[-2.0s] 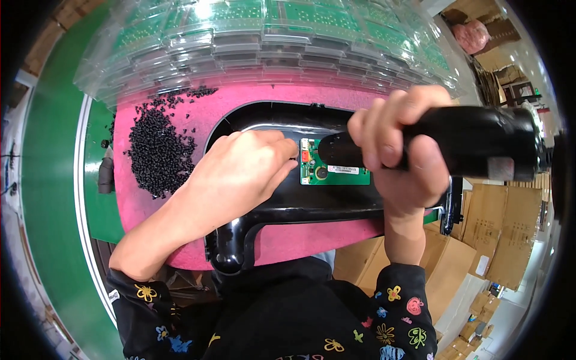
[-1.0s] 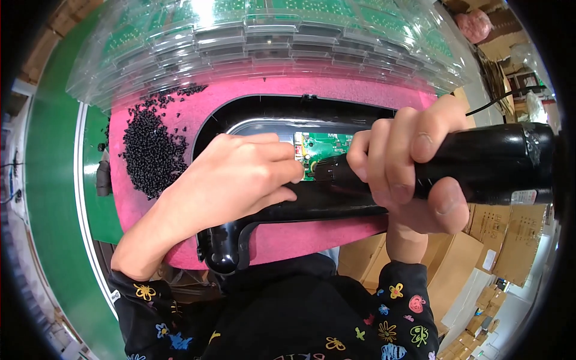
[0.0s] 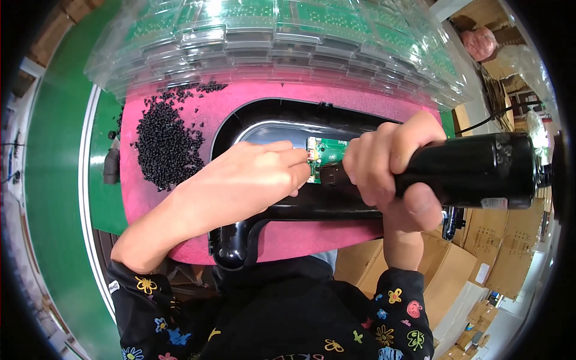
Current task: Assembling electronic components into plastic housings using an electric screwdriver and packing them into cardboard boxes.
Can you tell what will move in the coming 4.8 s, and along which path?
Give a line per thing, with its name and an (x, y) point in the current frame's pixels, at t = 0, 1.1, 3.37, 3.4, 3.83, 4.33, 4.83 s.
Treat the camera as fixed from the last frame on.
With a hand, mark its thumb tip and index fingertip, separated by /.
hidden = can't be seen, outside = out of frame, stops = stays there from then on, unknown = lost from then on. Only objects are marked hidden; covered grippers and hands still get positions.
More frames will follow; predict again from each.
black electric screwdriver: (441, 171) (462, 183) (413, 99) stops
black plastic housing with green circuit board: (315, 173) (315, 173) (329, 172) (325, 170) (97, 139) (45, 180) (52, 208)
left hand: (291, 189)/(289, 180) (305, 188)/(322, 165) (255, 157)/(242, 147) (246, 167)/(232, 156) (83, 241)/(75, 223) (38, 214)/(39, 212) (127, 169)/(103, 150)
right hand: (418, 194)/(405, 155) (529, 218)/(527, 164) (508, 209)/(532, 194) (511, 238)/(535, 220) (484, 201)/(520, 181) unknown

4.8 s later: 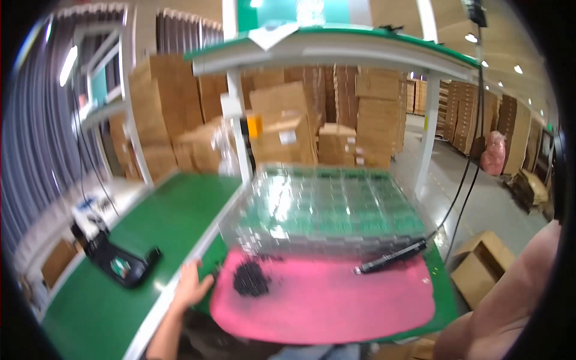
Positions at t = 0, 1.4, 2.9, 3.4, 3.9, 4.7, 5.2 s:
large open cardboard box: (414, 350) outside hidden hidden hidden hidden hidden
left hand: (213, 278)/(202, 261) (295, 322)/(299, 304) unknown

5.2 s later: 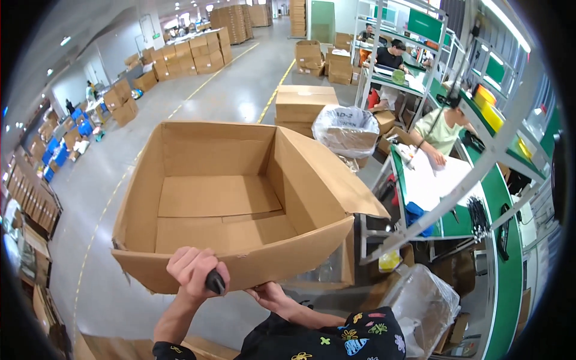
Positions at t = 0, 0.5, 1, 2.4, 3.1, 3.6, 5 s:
large open cardboard box: (234, 202) (250, 80) (220, 110) hidden hidden hidden hidden
small black utility knife: (215, 282) (181, 144) (149, 288) (91, 322) (92, 351) (73, 325) (76, 352)
left hand: (212, 256)/(211, 260) (181, 147)/(178, 140) (151, 285)/(154, 287) (89, 319)/(90, 316) (91, 348)/(94, 356) outside unknown
right hand: (255, 275)/(248, 273) (261, 135)/(268, 131) (227, 249)/(232, 251) (100, 275)/(103, 274) (91, 353)/(95, 351) (75, 328)/(76, 326) (76, 353)/(77, 353)

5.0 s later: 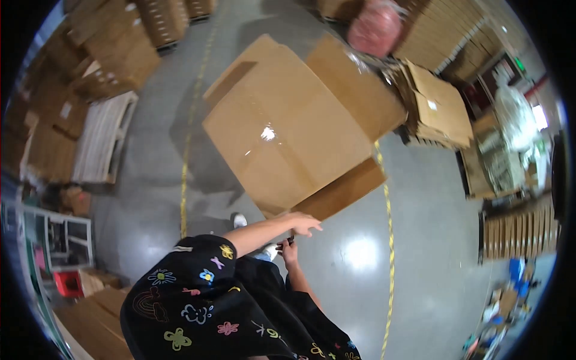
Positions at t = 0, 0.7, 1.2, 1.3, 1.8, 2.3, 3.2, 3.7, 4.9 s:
taped cardboard box with white label: (292, 130) (342, 154) (342, 154) (342, 154) (342, 154) (342, 154) (342, 154) (332, 142) (334, 138)
small black utility knife: (290, 241) (328, 255) (338, 231) (344, 220) (388, 136) (379, 141) (318, 142) (327, 147) (303, 144)
left hand: (312, 233)/(324, 227) (253, 178)/(255, 181) (281, 149)/(283, 153) (292, 145)/(292, 149) (326, 98)/(326, 102) (300, 78)/(300, 80) (347, 129)/(347, 132) (329, 130)/(332, 140) (350, 135)/(348, 134)
right hand: (288, 239)/(287, 241) (324, 251)/(322, 254) (339, 223)/(338, 229) (349, 215)/(346, 221) (391, 137)/(387, 140) (377, 140)/(380, 142) (317, 142)/(319, 144) (326, 145)/(324, 150) (303, 143)/(299, 144)

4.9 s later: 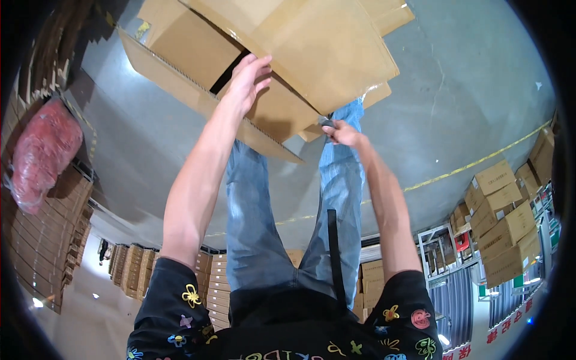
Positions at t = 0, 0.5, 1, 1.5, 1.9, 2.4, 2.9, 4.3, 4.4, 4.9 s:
taped cardboard box with white label: (265, 63) (267, 46) (266, 56) (266, 50) (277, 54) (274, 51) (304, 58) (189, 88) (162, 104) (213, 54)
small black utility knife: (327, 123) (375, 112) outside outside (177, 1) (351, 95) hidden (219, 62) (145, 67) (256, 88)
left hand: (272, 57)/(266, 59) (301, 68)/(289, 63) (320, 82)/(306, 74) (328, 80)/(304, 69) (341, 96)/(322, 83) (301, 63)/(290, 54) (290, 81)/(298, 66) (191, 160)/(188, 153) (187, 161)/(184, 152) (133, 91)/(126, 76)
right hand: (327, 127)/(331, 130) (372, 102)/(386, 106) outside outside outside (347, 96)/(348, 88) (387, 85)/(383, 89) (208, 57)/(210, 60) (131, 76)/(126, 48) (250, 87)/(257, 66)

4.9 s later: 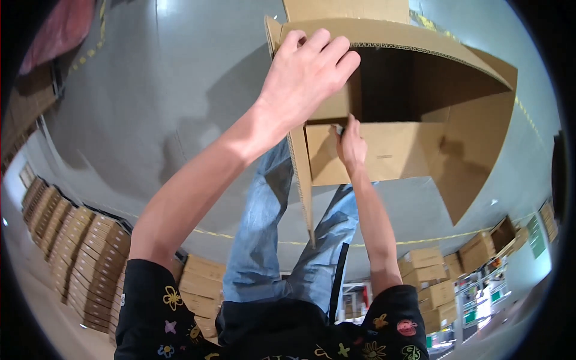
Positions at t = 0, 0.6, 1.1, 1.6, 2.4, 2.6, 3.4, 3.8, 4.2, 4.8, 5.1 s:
taped cardboard box with white label: (387, 112) (448, 140) hidden hidden hidden hidden hidden hidden hidden hidden hidden
small black utility knife: (341, 131) (407, 248) hidden hidden outside outside (139, 127) (204, 199) (275, 235) (338, 260) (384, 276)
left hand: (323, 72)/(341, 58) (274, 31)/(351, 31) unknown
right hand: (337, 128)/(352, 115) (408, 235)/(395, 238) unknown

